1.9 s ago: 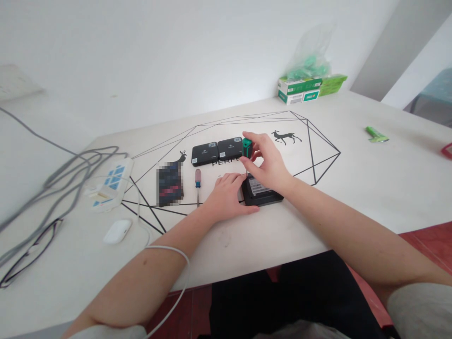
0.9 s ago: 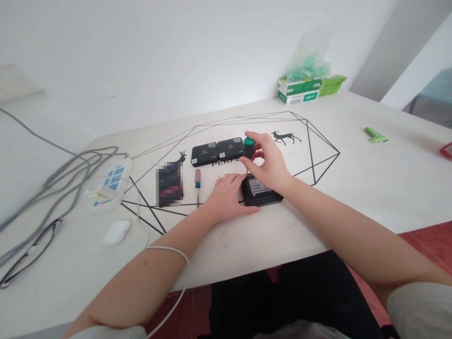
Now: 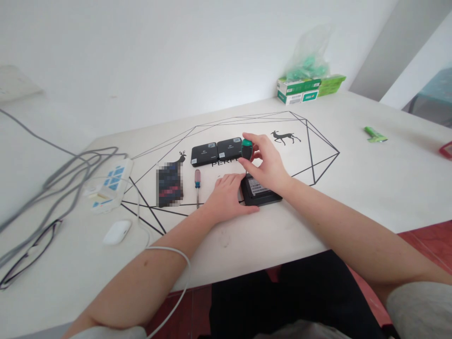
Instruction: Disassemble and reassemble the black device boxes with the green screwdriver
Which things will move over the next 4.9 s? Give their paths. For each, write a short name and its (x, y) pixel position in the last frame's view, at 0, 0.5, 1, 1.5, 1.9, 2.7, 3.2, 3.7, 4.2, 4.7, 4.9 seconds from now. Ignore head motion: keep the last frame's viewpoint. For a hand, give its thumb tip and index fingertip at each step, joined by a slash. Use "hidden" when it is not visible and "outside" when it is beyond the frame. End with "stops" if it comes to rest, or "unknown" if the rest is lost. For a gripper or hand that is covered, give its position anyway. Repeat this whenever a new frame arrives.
right hand: (243, 159)/(241, 136) (243, 159)/(241, 137) (244, 158)/(243, 134) (244, 159)/(240, 136) (242, 160)/(238, 137) (246, 160)/(241, 135) (248, 157)/(241, 134) (249, 157)/(242, 136) (247, 157)/(243, 134) (245, 158)/(244, 138) (251, 154)/(243, 136)

